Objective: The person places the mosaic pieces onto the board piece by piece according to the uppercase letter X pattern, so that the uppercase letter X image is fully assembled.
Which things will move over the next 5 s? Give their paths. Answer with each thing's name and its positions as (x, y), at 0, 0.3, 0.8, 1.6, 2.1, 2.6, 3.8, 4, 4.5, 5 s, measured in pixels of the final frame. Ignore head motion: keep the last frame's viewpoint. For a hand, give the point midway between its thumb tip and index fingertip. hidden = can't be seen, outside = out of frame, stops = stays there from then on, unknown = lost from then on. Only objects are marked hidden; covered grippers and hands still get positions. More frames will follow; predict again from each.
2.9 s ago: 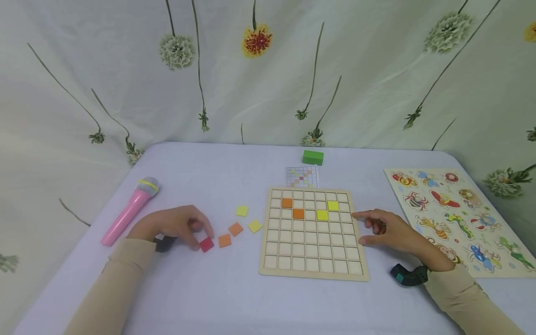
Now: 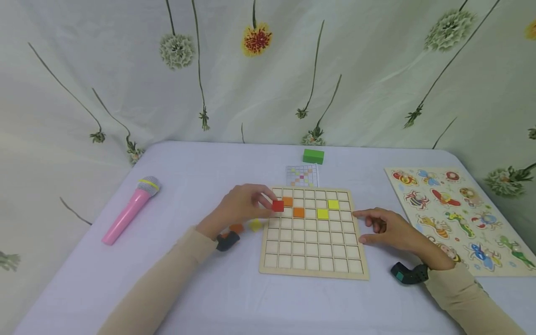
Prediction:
red square tile: (278, 206) (287, 208) (299, 210) (309, 221) stops
left hand: (265, 209) (274, 210) (287, 212) (296, 221) (297, 224) (295, 222) (247, 199) (240, 197) (228, 207) (227, 211)

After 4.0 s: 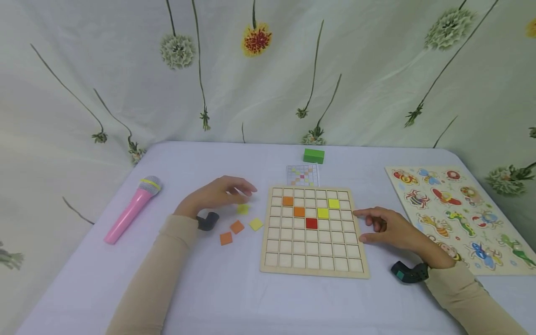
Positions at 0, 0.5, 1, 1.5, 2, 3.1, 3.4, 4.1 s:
yellow square tile: (243, 209) (243, 209) (243, 210) (244, 209) (250, 204) (279, 219) (288, 225) (299, 233)
left hand: (240, 197) (229, 206) (227, 211) (229, 209) (234, 205) (265, 220) (273, 226) (282, 232)

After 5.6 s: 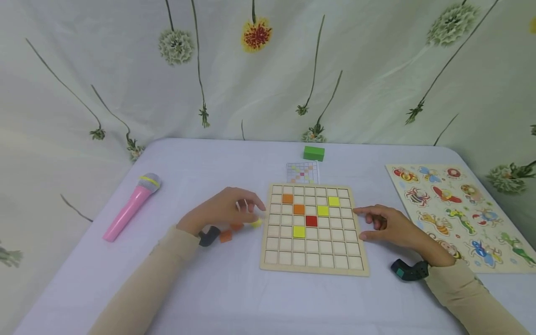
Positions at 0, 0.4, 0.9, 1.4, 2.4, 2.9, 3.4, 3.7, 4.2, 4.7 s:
orange square tile: (225, 236) (225, 236) (225, 236) (225, 236) (231, 229) (252, 221) (269, 217) (282, 218) (304, 222) (318, 232)
left hand: (249, 215) (226, 217) (214, 235) (212, 235) (217, 231) (237, 222) (255, 219) (268, 220) (288, 224) (302, 231)

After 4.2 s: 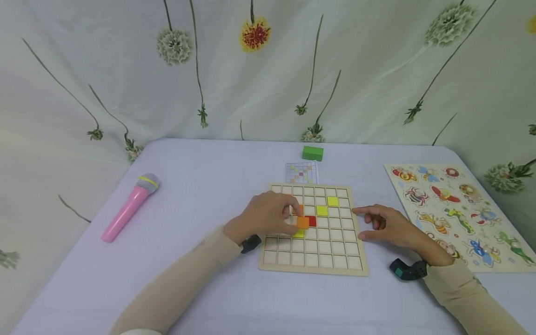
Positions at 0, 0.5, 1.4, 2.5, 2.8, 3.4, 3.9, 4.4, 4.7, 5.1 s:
orange square tile: (303, 222) (317, 232) (324, 233) stops
yellow square tile: (255, 221) (255, 221) (255, 221) (255, 221) (255, 221) (255, 221) (254, 222) (257, 218) (264, 221) (276, 231)
left hand: (287, 224) (301, 231) (308, 235) (272, 214) (255, 209) (241, 218) (240, 221) (242, 218) (250, 222) (261, 233)

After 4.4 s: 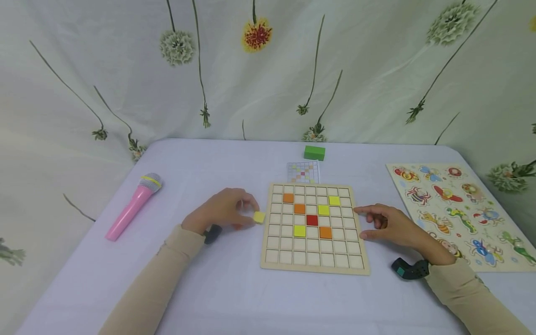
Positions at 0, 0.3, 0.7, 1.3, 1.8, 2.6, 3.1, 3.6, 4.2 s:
yellow square tile: (259, 217) (266, 220) (277, 230) (286, 242) stops
left hand: (244, 217) (252, 221) (263, 232) (270, 243) (271, 245) (254, 224) (228, 218) (223, 222) (225, 220)

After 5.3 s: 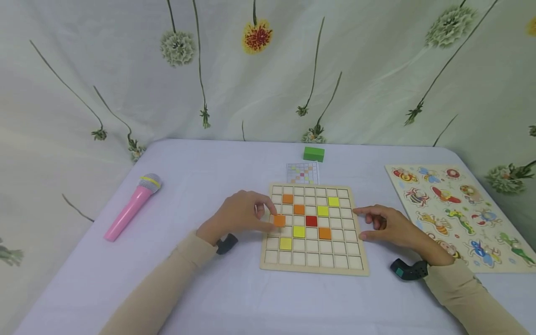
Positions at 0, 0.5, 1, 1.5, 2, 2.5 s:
orange square tile: (279, 221) (305, 228) (328, 237) (336, 243) (339, 247) (340, 246)
left hand: (265, 223) (289, 230) (312, 239) (319, 244) (323, 248) (322, 248)

